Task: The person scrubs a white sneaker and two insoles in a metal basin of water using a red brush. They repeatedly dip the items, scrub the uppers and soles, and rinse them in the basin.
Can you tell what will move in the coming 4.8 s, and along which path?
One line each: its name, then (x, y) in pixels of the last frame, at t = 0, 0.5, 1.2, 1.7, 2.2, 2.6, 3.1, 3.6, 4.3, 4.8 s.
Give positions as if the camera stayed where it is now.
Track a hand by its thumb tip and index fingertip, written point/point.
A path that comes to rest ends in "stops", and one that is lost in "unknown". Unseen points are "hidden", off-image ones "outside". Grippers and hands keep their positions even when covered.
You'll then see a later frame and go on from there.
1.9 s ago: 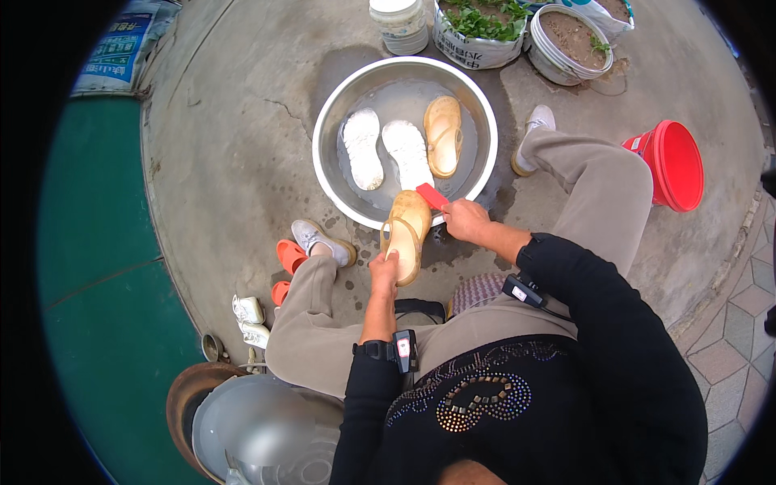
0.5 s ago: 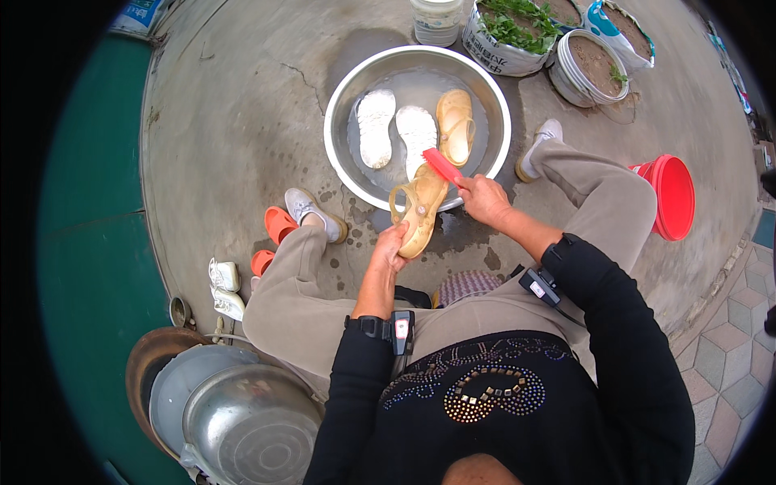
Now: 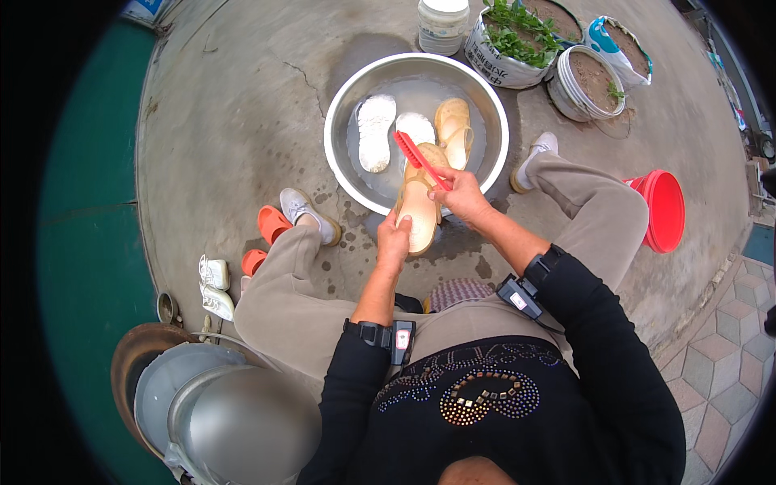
red scrub brush: (421, 160) (420, 155) (407, 149) (403, 157) (395, 186) (397, 185) (412, 165) (424, 229) (418, 221) (423, 204)
tan rubber clog: (420, 201) (395, 197) (385, 192) (405, 193) (378, 194) (378, 207) (355, 200) (365, 205) (376, 204) (406, 208)
left hand: (408, 217)/(405, 203) (405, 213)/(393, 194) (406, 211)/(398, 188) (403, 211)/(399, 189) (410, 214)/(406, 194) (398, 213)/(412, 194) (364, 195)/(397, 180) (371, 200)/(399, 185) (379, 200)/(402, 193) (386, 200)/(412, 197)
right hand: (427, 196)/(430, 169) (438, 186)/(439, 160) (433, 178)/(426, 159) (436, 188)/(427, 164) (421, 219)/(413, 201) (421, 218)/(412, 205) (443, 218)/(428, 193) (458, 241)/(450, 229) (434, 233)/(435, 232) (436, 226)/(437, 225)

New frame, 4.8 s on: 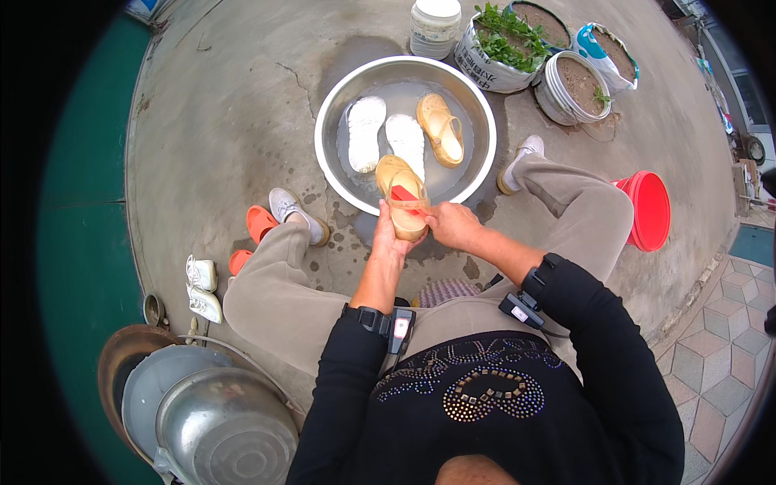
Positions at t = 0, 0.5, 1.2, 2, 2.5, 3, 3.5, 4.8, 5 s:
red scrub brush: (412, 202) (404, 208) (459, 152) (484, 30) (511, 37) (504, 35) (496, 36) (411, 183) (414, 182)
tan rubber clog: (403, 196) (391, 193) (386, 187) (401, 125) (411, 128) (416, 132) (400, 131) stops
white lace-up sneaker: (406, 142) (406, 142) (406, 142) (406, 142) (406, 142) (406, 142) (394, 145) (400, 195) (391, 217)
left hand: (375, 199)/(401, 197) (364, 195)/(395, 186) (361, 194)/(392, 190) (417, 134)/(396, 125) (430, 160)/(415, 142) (435, 159)/(409, 146) (404, 195)/(381, 162) (370, 207)/(384, 194) (365, 229)/(389, 218)
right hand: (425, 224)/(426, 224) (436, 240)/(424, 219) (481, 179)/(473, 165) (504, 68)/(495, 53) (539, 80)/(530, 60) (534, 75)/(524, 59) (526, 75)/(517, 59) (438, 203)/(426, 192) (430, 204)/(423, 196)

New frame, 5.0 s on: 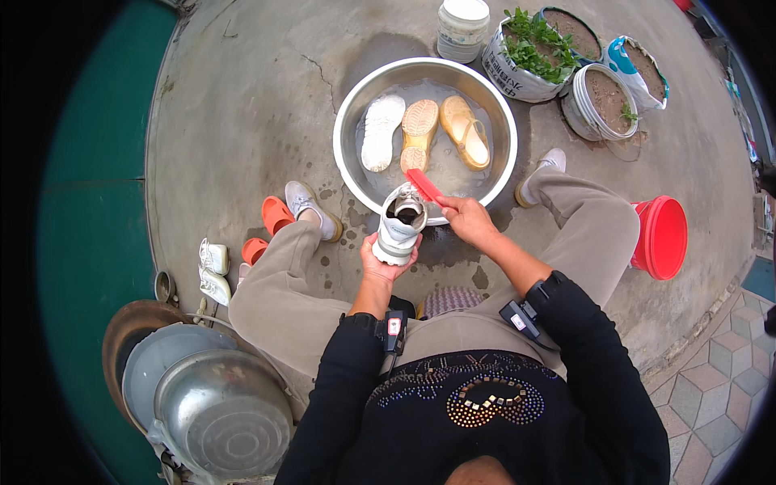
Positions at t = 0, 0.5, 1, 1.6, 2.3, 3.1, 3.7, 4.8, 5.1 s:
red scrub brush: (428, 189) (424, 206) (410, 182) (394, 183) (422, 202) (414, 202) (426, 196) (420, 201) (412, 207)
white lace-up sneaker: (401, 223) (400, 226) (403, 224) (404, 209) stops
left hand: (376, 231)/(402, 222) (373, 230)/(382, 237) (390, 237)/(391, 239) (391, 231)/(384, 221) (386, 197)/(406, 186) (391, 204)/(412, 192) (393, 205)/(414, 193) (381, 212)/(407, 194) (379, 214)/(405, 195)
right hand: (442, 213)/(437, 204) (438, 225)/(433, 218) (422, 228)/(427, 186) (411, 216)/(410, 191) (439, 223)/(439, 206) (429, 221)/(428, 211) (441, 217)/(440, 208) (439, 213)/(438, 205) (436, 223)/(433, 214)

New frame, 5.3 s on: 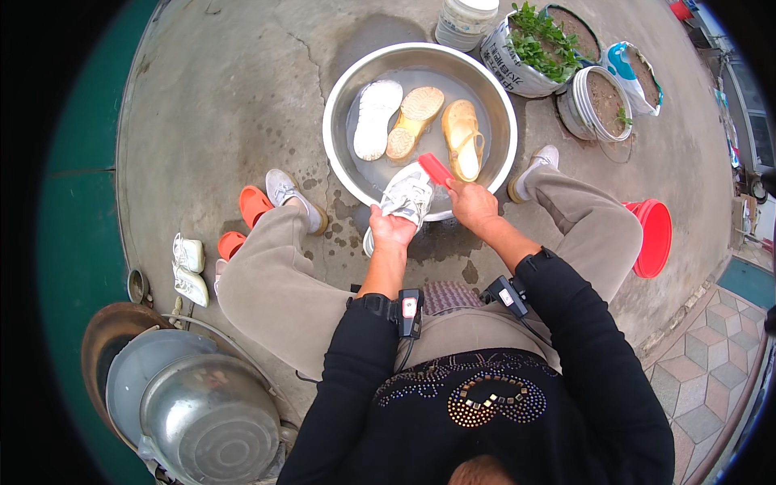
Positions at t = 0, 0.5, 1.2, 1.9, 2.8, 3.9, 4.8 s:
red scrub brush: (439, 173) (433, 180) (426, 202) (418, 182) (413, 177) (420, 178) (439, 202)
white lace-up sneaker: (403, 204) (406, 206) (406, 201) (403, 210) (401, 213) (382, 191) (405, 191)
left hand: (371, 202)/(399, 184) (402, 192)/(410, 184) (400, 190)/(402, 189) (383, 191)/(396, 186) (399, 202)/(400, 191) (360, 187)/(377, 175) (381, 189)/(403, 185)
right hand: (445, 201)/(444, 191) (451, 205)/(446, 195) (445, 228)/(442, 210) (433, 209)/(430, 194) (428, 204)/(428, 192) (430, 188)/(426, 184) (455, 227)/(450, 213)

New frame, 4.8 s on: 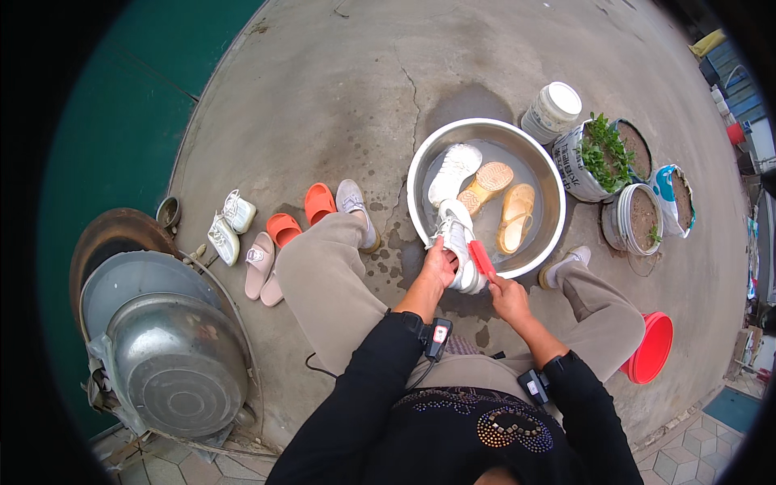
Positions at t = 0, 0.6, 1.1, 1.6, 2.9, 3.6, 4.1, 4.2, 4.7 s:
red scrub brush: (484, 262) (470, 263) (472, 260) (473, 279) (481, 241) (451, 238) (475, 261) (485, 253) (558, 196)
white lace-up sneaker: (457, 245) (447, 244) (444, 246) (451, 243) (432, 232) (433, 241) (436, 239) (445, 234) (472, 213)
left hand: (439, 235)/(456, 240) (436, 235)/(446, 243) (439, 238)/(446, 244) (437, 235)/(452, 240) (423, 221)/(437, 224) (420, 241)/(432, 237) (420, 235)/(437, 231) (430, 223)/(446, 222) (462, 237)/(451, 226)
right hand: (490, 287)/(489, 275) (474, 288)/(473, 282) (474, 287)/(474, 283) (477, 308)/(478, 298) (480, 269)/(484, 253) (458, 273)/(458, 254) (475, 272)/(473, 267) (485, 267)/(481, 264) (555, 232)/(553, 228)

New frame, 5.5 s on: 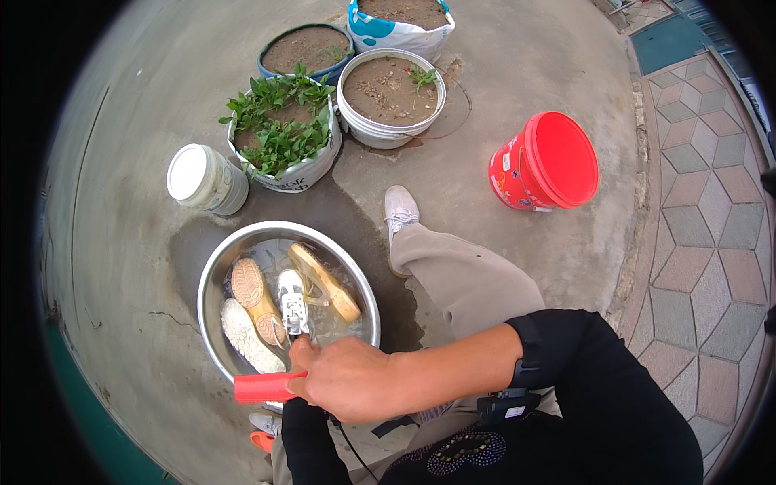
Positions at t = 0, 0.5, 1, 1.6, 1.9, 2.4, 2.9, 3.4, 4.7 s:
red scrub brush: (273, 387) (268, 381) (280, 343) (331, 357) (347, 369) (339, 328) (335, 386) (328, 373) (350, 321)
white lace-up sneaker: (293, 309) (299, 315) (300, 346) (333, 375) (332, 380) (338, 389) (343, 394) (344, 391) (334, 379)
left hand: (321, 347)/(312, 351) (320, 342)/(313, 344) (316, 361)/(312, 360) (354, 402)/(352, 396) (367, 408)/(361, 399) (370, 418)/(368, 409) (381, 402)/(379, 400) (387, 393)/(384, 391) (365, 396)/(359, 390)
right hand: (324, 397)/(315, 383) (328, 393)/(319, 384) (330, 354)/(321, 340) (354, 355)/(345, 346) (366, 374)/(360, 366) (354, 334)/(353, 327) (353, 377)/(347, 372) (346, 368)/(340, 362) (366, 326)/(363, 313)

